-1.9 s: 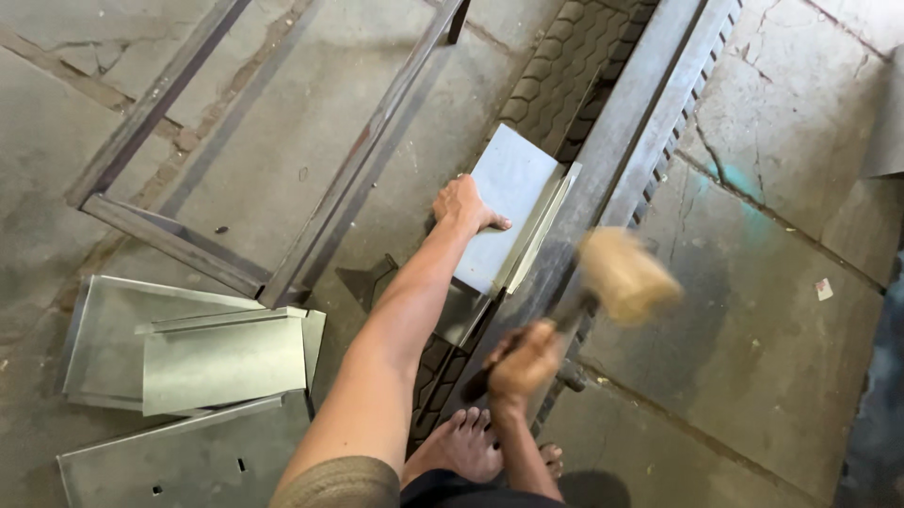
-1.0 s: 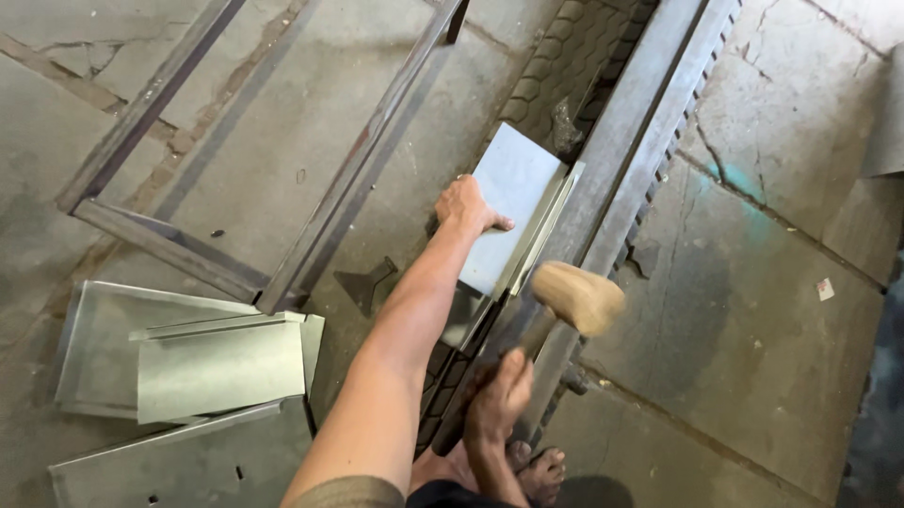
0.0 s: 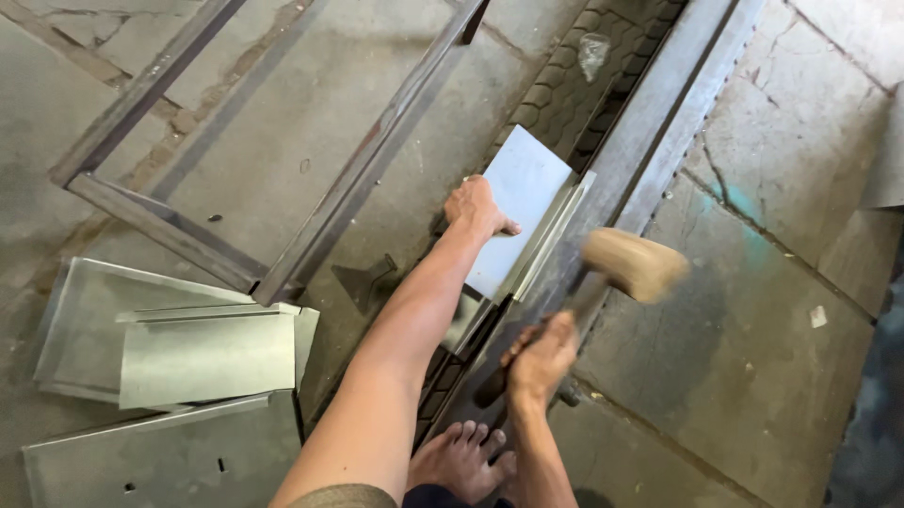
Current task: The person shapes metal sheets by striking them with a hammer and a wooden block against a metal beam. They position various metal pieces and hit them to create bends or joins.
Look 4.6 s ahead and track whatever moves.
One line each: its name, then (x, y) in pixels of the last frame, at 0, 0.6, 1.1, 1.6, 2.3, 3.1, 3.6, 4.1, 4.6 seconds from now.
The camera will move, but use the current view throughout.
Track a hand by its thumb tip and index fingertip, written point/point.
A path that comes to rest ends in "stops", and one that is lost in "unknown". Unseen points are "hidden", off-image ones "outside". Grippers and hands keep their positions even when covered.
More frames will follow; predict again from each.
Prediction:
wooden mallet: (614, 279) (685, 246) (669, 193) (654, 252) (686, 420) (657, 452) stops
ball-peen hammer: (564, 392) (564, 392) (564, 392) (564, 392) (564, 392) (583, 439) outside outside outside
small metal sheet with folded edge: (523, 212) (534, 205) (528, 212) (529, 210) (527, 303) (538, 197) (638, 305) (691, 311) (697, 310)
left hand: (519, 226)/(478, 189) (522, 227)/(484, 192) (523, 228)/(485, 193) (526, 225)/(487, 193) (534, 305)/(497, 250) (539, 237)/(526, 215) (667, 320)/(648, 320) (627, 336)/(616, 330) (645, 348)/(653, 331)
right hand: (561, 310)/(537, 319) (593, 274)/(571, 284) (602, 234)/(581, 253) (582, 293)/(566, 310) (606, 414)/(602, 423) (564, 402)/(555, 411) outside outside outside/(805, 475)

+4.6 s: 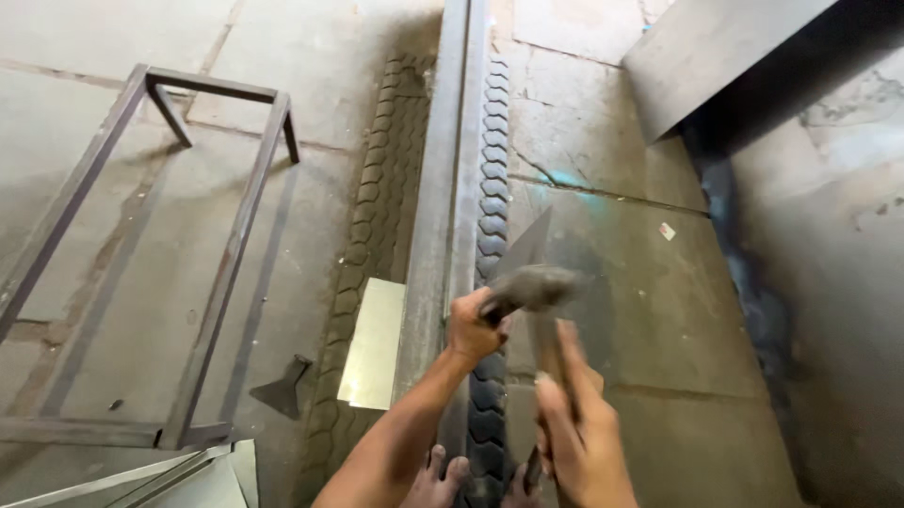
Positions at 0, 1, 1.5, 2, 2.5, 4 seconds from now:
ball-peen hammer: (544, 325) (599, 319) (589, 333) (605, 341) (508, 356) (591, 423)
small metal sheet with folded edge: (523, 254) (537, 266) (535, 268) (522, 268) (347, 308) (340, 322)
left hand: (509, 303)/(505, 288) (521, 307)/(509, 303) (517, 314)/(507, 306) (512, 315)/(499, 307) (378, 331)/(378, 324) (408, 393)/(412, 388)
right hand: (562, 385)/(592, 316) (595, 389)/(611, 326) (586, 394)/(603, 333) (604, 408)/(630, 342) (510, 401)/(525, 353) (628, 420)/(618, 436)

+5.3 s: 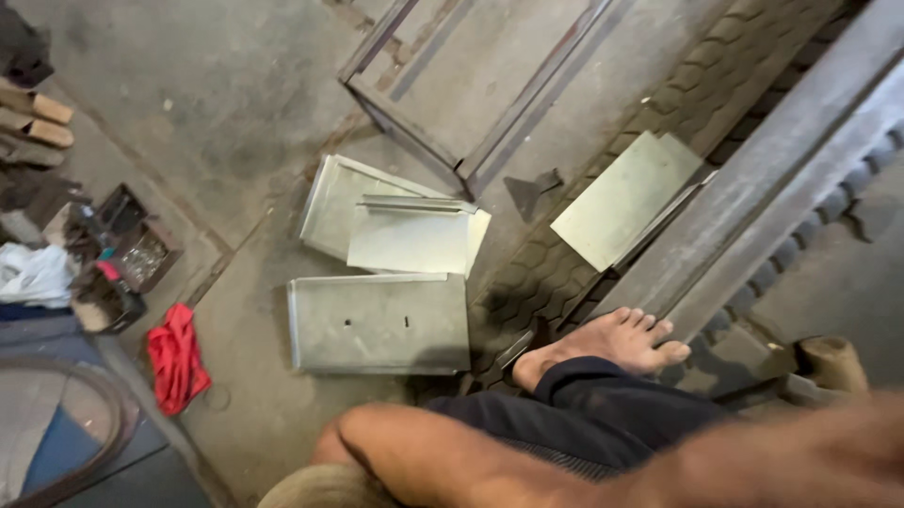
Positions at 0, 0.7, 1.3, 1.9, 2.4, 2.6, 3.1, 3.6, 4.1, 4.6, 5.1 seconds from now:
ball-peen hammer: hidden (813, 449) (813, 445) (844, 469) (827, 458) (833, 442) outside (801, 253) (799, 259) (822, 251) outside
small metal sheet with folded edge: (410, 236) (395, 258) (387, 129) (697, 214) stops
wide flared dark chisel: (530, 192) (530, 192) (530, 192) (530, 192) (525, 220) (529, 208) (711, 254) (734, 275) (738, 288) (770, 261) (798, 213)
left hand: (655, 369)/(666, 343) (399, 212)/(394, 231) (409, 181)/(391, 168) (748, 264)/(720, 259) (524, 222)/(517, 215) (540, 213)/(521, 207) (727, 255)/(706, 270) (746, 288)/(728, 290) (748, 303)/(724, 304) (771, 278)/(750, 283) (812, 225)/(787, 238)
right hand: (815, 434)/(793, 443) (818, 455)/(793, 457) (840, 468)/(812, 465) (873, 489)/(844, 500) (852, 477)/(822, 487) (858, 469)/(817, 462) outside (816, 269)/(824, 250) (816, 280)/(812, 283) (873, 252)/(879, 265) outside

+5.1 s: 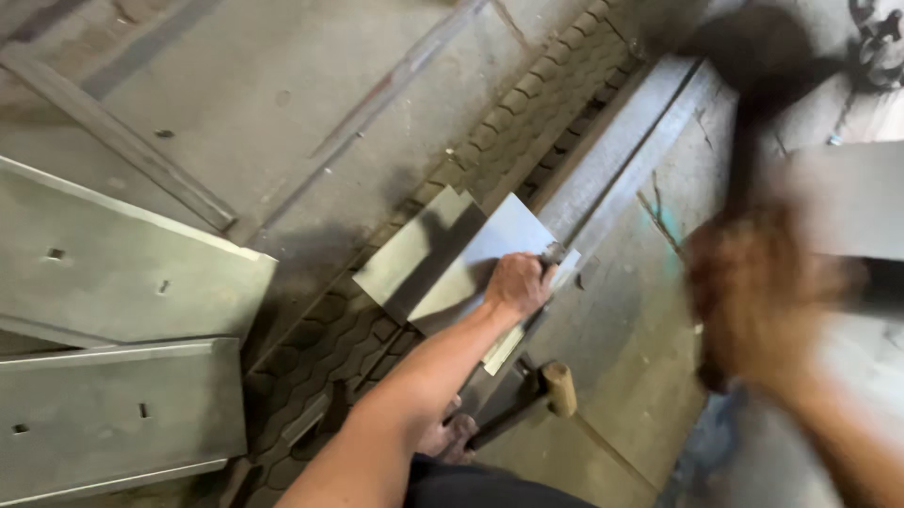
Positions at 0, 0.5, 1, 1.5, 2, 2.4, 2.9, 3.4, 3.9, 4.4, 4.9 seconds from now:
ball-peen hammer: (749, 141) (755, 104) (660, 165) (592, 260) (563, 289) (587, 273) (629, 281) (575, 453) (578, 464) (576, 464) (622, 463)
wide flared dark chisel: (551, 258) (549, 237) (514, 280) (502, 307) (492, 319) (517, 289) (533, 261) (272, 270) (273, 294) stops
small steel bar block: (304, 421) (304, 421) (304, 421) (304, 421) (304, 421) (304, 421) (304, 421) (304, 421) (307, 402) (279, 433) (559, 374)
left hand: (558, 268)/(541, 275) (551, 253)/(534, 262) (520, 289)/(502, 293) (501, 316)/(482, 313) (498, 321)/(480, 312) (525, 292)/(512, 291) (530, 275)/(511, 280) (290, 269)/(291, 257) (333, 373)/(308, 364) (285, 428)/(277, 414) (496, 338)/(476, 333)
right hand: (695, 246)/(707, 230) (741, 224)/(748, 161) (687, 271)/(677, 229) (614, 324)/(602, 284) (591, 333)/(590, 298) (592, 297)/(593, 280) (620, 316)/(612, 301) (577, 447)/(578, 463) (581, 460)/(582, 481) (582, 476)/(565, 470) (592, 449)/(579, 442)

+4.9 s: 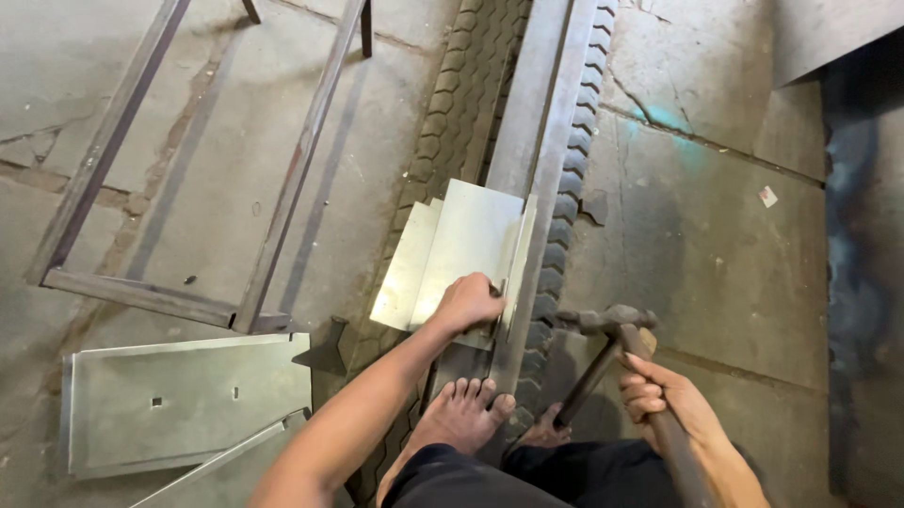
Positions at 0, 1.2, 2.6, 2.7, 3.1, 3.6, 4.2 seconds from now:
wooden mallet: (621, 350) (621, 350) (621, 350) (621, 350) (608, 364) (665, 317) (542, 279)
ball-peen hammer: (633, 353) (517, 233) (550, 386) (547, 373) (535, 362) stops
small metal sheet with folded edge: (473, 261) (473, 261) (473, 261) (473, 261) (473, 261) (433, 215) (454, 209)
small steel bar block: (496, 292) (483, 293) (392, 347) (374, 392) hidden hidden hidden
left hand: (502, 298)/(486, 302) (500, 294)/(492, 306) (427, 375)/(385, 324) (428, 411)/(409, 364) (459, 388)/(458, 365) (432, 216)/(406, 211) (454, 221)/(412, 197)
right hand: (639, 361)/(626, 360) (544, 264)/(538, 214) (542, 426)/(548, 396) (527, 422)/(538, 386) (570, 383)/(585, 380) (631, 341)/(644, 346) (500, 339)/(473, 347)

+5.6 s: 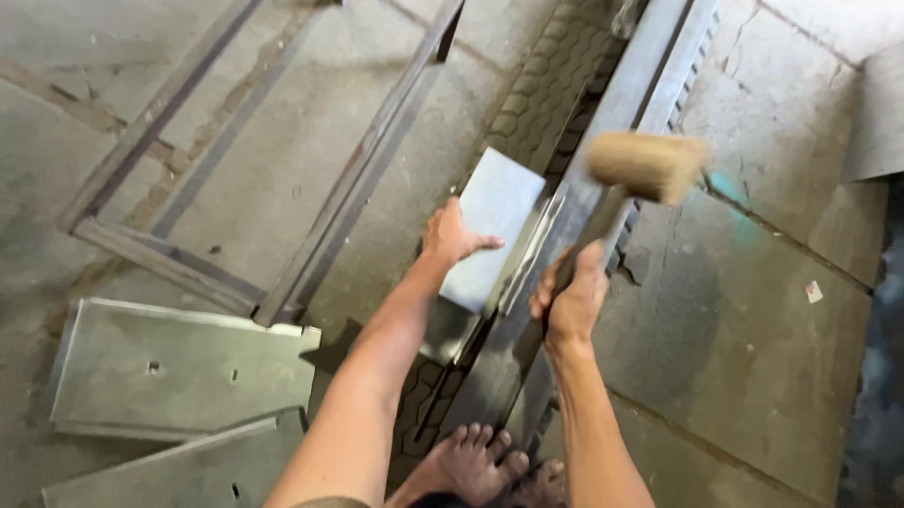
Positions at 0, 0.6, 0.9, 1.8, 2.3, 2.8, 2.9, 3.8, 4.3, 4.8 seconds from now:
wooden mallet: (631, 186) (645, 203) (635, 222) (631, 294) (577, 313) (543, 334) (538, 326) (592, 250) (593, 202) (688, 328)
small metal sheet with folded edge: (497, 233) (495, 234) (496, 231) (495, 215) (496, 225) (489, 223) (493, 215) (501, 221) (504, 223) (563, 296)
left hand: (497, 245)/(456, 209) (495, 245)/(452, 209) (494, 244)/(452, 211) (493, 238)/(451, 206) (497, 233)/(453, 198) (496, 233)/(452, 197) (496, 233)/(453, 199) (503, 230)/(456, 193) (503, 232)/(461, 197) (515, 280)/(484, 245)
right hand: (584, 247)/(552, 264) (588, 248)/(562, 266) (571, 272)/(548, 279) (549, 328)/(523, 332) (521, 359)/(498, 366) (482, 373)/(467, 374) (482, 364)/(468, 366) (552, 291)/(534, 304) (565, 246)/(549, 264) (642, 357)/(636, 365)

